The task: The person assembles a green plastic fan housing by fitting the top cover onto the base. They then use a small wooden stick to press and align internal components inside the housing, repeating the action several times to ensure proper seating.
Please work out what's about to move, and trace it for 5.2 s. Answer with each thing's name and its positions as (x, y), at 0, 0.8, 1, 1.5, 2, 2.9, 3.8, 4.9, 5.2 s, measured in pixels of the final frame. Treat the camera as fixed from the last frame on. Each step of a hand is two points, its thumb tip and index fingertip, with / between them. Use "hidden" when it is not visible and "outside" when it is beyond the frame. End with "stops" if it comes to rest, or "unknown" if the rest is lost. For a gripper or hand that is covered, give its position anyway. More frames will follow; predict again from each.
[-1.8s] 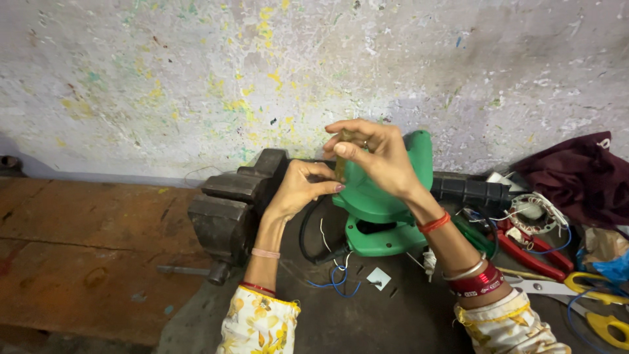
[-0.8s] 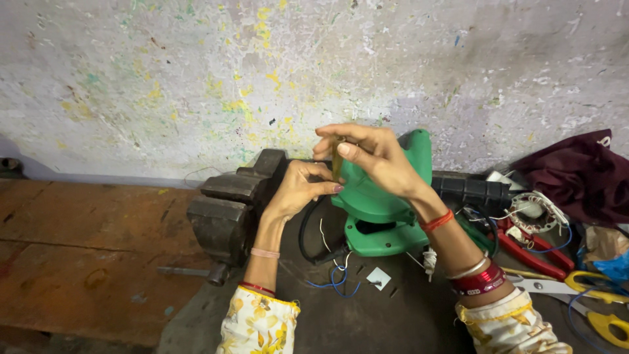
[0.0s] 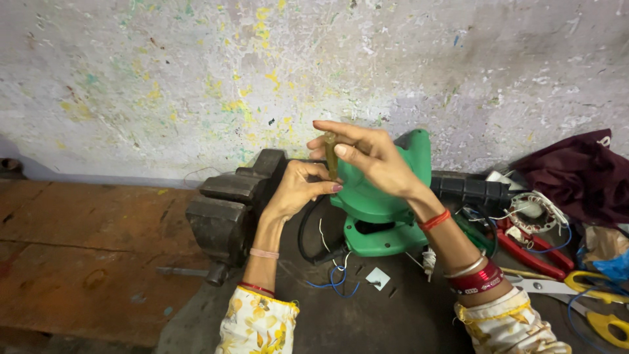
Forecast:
right hand: (337, 149)/(320, 127) (336, 149)/(318, 130) (338, 148)/(326, 136) (333, 153)/(326, 132) (336, 153)/(330, 136) (334, 152)/(334, 135) (337, 153)/(334, 132) (334, 150)/(335, 131) (336, 145)/(326, 124)

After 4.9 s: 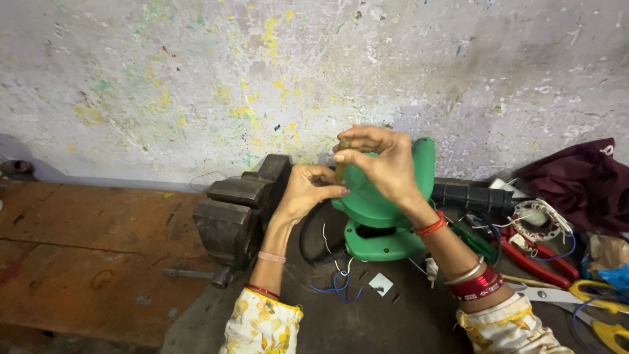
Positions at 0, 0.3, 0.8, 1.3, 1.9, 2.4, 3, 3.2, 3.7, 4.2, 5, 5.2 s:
right hand: (340, 156)/(341, 137) (342, 151)/(333, 131) (342, 155)/(334, 144) (339, 162)/(340, 145) (346, 148)/(328, 142) (340, 155)/(337, 142) (347, 150)/(334, 145) (345, 153)/(336, 145) (344, 149)/(338, 139) (347, 149)/(330, 136) (343, 155)/(336, 144) (341, 154)/(337, 141)

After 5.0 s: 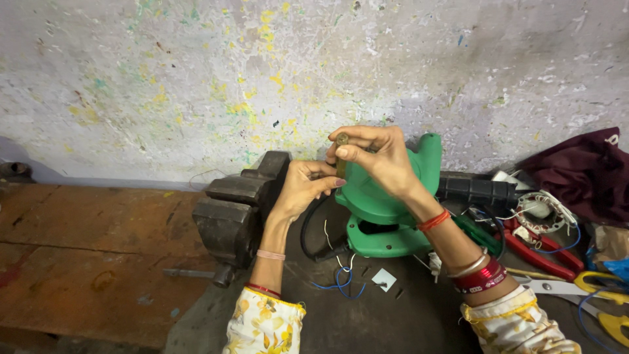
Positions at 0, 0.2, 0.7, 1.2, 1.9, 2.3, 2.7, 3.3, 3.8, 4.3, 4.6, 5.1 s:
slim yellowish screwdriver: (341, 160) (341, 162) (337, 159) (338, 159) (340, 158) (338, 156) (340, 159) (339, 159) (341, 153) (358, 145) (354, 149) (350, 152)
left hand: (342, 183)/(340, 181) (341, 182)/(341, 180) (341, 183)/(336, 183) (342, 183)/(338, 183) (342, 182)/(339, 182) (343, 183)/(339, 185) (344, 184)/(337, 186) (344, 184)/(337, 186) (345, 182)/(340, 182) (337, 170)/(342, 175) stops
right hand: (340, 150)/(332, 138) (338, 149)/(334, 136) (340, 148)/(326, 126) (341, 147)/(330, 134) (340, 145)/(333, 130) (341, 141)/(329, 123) (340, 145)/(329, 134) (337, 145)/(329, 134) (341, 146)/(330, 133) (364, 136)/(352, 123) (360, 139)/(350, 129) (357, 143)/(346, 134)

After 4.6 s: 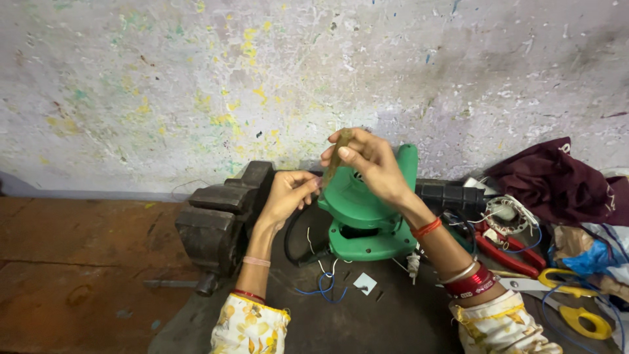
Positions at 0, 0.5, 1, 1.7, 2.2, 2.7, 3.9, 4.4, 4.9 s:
slim yellowish screwdriver: (335, 159) (332, 162) (334, 160) (327, 165) (327, 165) (322, 166) (318, 169) (318, 166) (392, 121)
left hand: (317, 181)/(320, 187) (318, 178)/(320, 193) (323, 187)/(323, 190) (325, 191)/(323, 189) (324, 191)/(324, 193) (323, 197)/(323, 192) (323, 193)/(321, 192) (321, 188)/(322, 185) (233, 159)/(288, 141)
right hand: (341, 150)/(332, 141) (338, 153)/(328, 145) (337, 153)/(330, 145) (329, 160)/(321, 146) (329, 154)/(319, 142) (320, 158)/(312, 138) (319, 160)/(309, 144) (317, 162)/(309, 143) (414, 107)/(410, 108)

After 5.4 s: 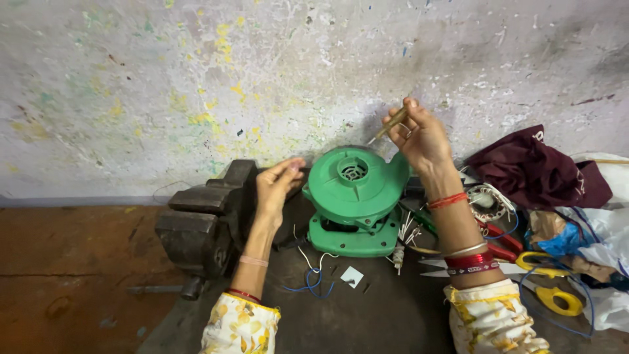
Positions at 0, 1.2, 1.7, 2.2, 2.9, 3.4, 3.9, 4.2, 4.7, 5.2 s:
slim yellowish screwdriver: (391, 123) hidden hidden hidden hidden hidden (339, 281) (345, 283) (432, 137) hidden
left hand: (294, 168)/(299, 161) (307, 186)/(312, 180) (304, 178)/(311, 181) (307, 184)/(308, 174) (299, 178)/(299, 181) (302, 181)/(304, 189) (304, 172)/(309, 186) (315, 183)/(314, 197) (309, 170)/(302, 169) (318, 213)/(308, 222)
right hand: (412, 104)/(405, 103) (405, 156)/(418, 158) (415, 162)/(426, 161) (410, 154)/(411, 154) (413, 150)/(415, 148) (368, 259)/(364, 262) (348, 279)/(352, 277) (356, 290)/(357, 282) (416, 143)/(415, 138) (408, 151)/(404, 148)

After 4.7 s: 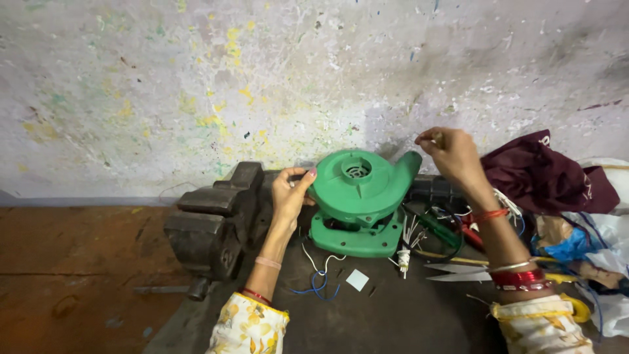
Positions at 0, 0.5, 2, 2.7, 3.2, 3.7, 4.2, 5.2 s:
green plastic blower fan housing: (360, 199) (363, 201) (369, 201) (369, 201) (365, 198) (363, 199) (360, 199) (348, 209)
slim yellowish screwdriver: (437, 140) hidden hidden hidden hidden hidden hidden (419, 151)
left hand: (314, 172)/(308, 171) (324, 215)/(313, 224) (293, 213)/(301, 200) (287, 227)/(292, 218) (276, 195)/(267, 173) (320, 206)/(296, 233) (325, 202)/(319, 214) (307, 202)/(297, 209)
right hand: (422, 145)/(420, 140) (414, 154)/(410, 151) (418, 165)/(414, 161) (422, 165)/(417, 162) (419, 172)/(415, 169) (418, 175)/(414, 171) (414, 182)/(411, 185) (401, 167)/(399, 164)

